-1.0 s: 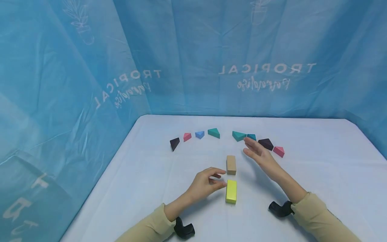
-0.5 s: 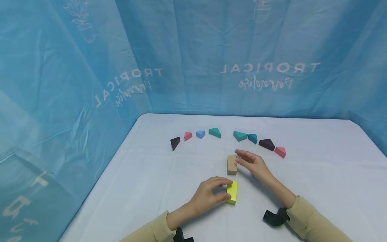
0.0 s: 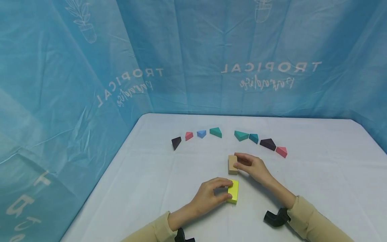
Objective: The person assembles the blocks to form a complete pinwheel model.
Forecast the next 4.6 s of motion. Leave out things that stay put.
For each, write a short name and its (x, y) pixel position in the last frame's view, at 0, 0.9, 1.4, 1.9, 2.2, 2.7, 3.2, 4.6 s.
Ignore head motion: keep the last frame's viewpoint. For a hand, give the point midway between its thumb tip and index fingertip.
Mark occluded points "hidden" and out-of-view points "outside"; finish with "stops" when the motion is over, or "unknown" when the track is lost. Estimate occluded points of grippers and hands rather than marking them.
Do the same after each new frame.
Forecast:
left hand: (228, 189) (227, 184) (227, 185) (227, 185) (223, 170) (228, 174) stops
right hand: (230, 159) (228, 161) (227, 163) (227, 163) (227, 162) (271, 127) (283, 139) (280, 148)

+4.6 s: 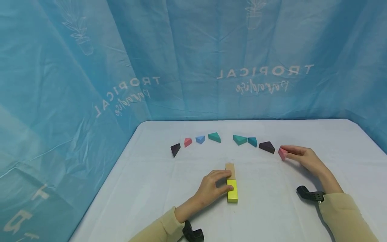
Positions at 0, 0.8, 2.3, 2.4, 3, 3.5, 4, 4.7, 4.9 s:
small pink triangular block: (282, 154) (284, 153) (282, 153) (281, 152) (281, 152) (281, 142) (245, 142) (229, 158) (228, 158)
right hand: (278, 150) (280, 147) (278, 149) (278, 149) (278, 151) (278, 142) (242, 141) (225, 157) (224, 153)

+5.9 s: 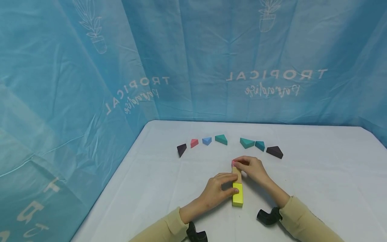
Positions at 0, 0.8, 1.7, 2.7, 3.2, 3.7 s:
dark brown triangular block: (275, 152) (275, 152) (273, 150) (267, 154) stops
right hand: (229, 161) (247, 148) (273, 149) (277, 147) (268, 150) (267, 152)

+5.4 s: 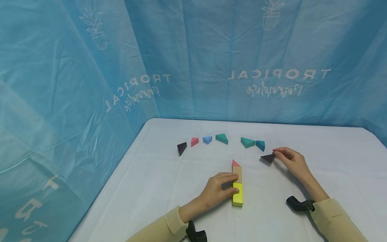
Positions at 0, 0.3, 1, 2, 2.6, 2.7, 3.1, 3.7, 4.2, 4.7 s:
dark brown triangular block: (268, 158) (270, 156) (260, 151) (241, 161) stops
right hand: (270, 151) (270, 151) (259, 149) (240, 157) (238, 159) (238, 159) (238, 160) (260, 139) stops

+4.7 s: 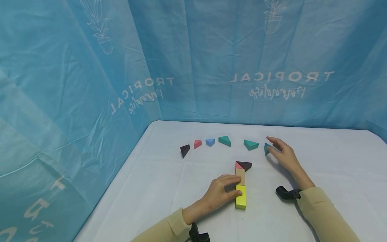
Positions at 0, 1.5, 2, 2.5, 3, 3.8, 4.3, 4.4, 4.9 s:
small teal triangular block: (267, 149) (259, 147) (239, 155) (239, 156) (239, 158) stops
right hand: (262, 143) (255, 144) (235, 151) (235, 151) (235, 154) (246, 139) stops

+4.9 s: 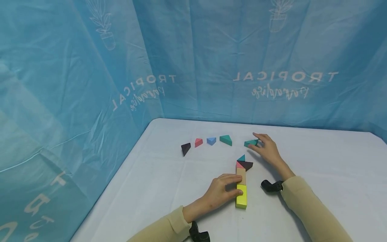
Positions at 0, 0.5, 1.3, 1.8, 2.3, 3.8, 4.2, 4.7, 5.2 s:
large green triangular block: (251, 143) (247, 142) (241, 148) (240, 151) stops
right hand: (246, 139) (245, 140) (238, 142) (237, 147) (236, 148) (238, 182) stops

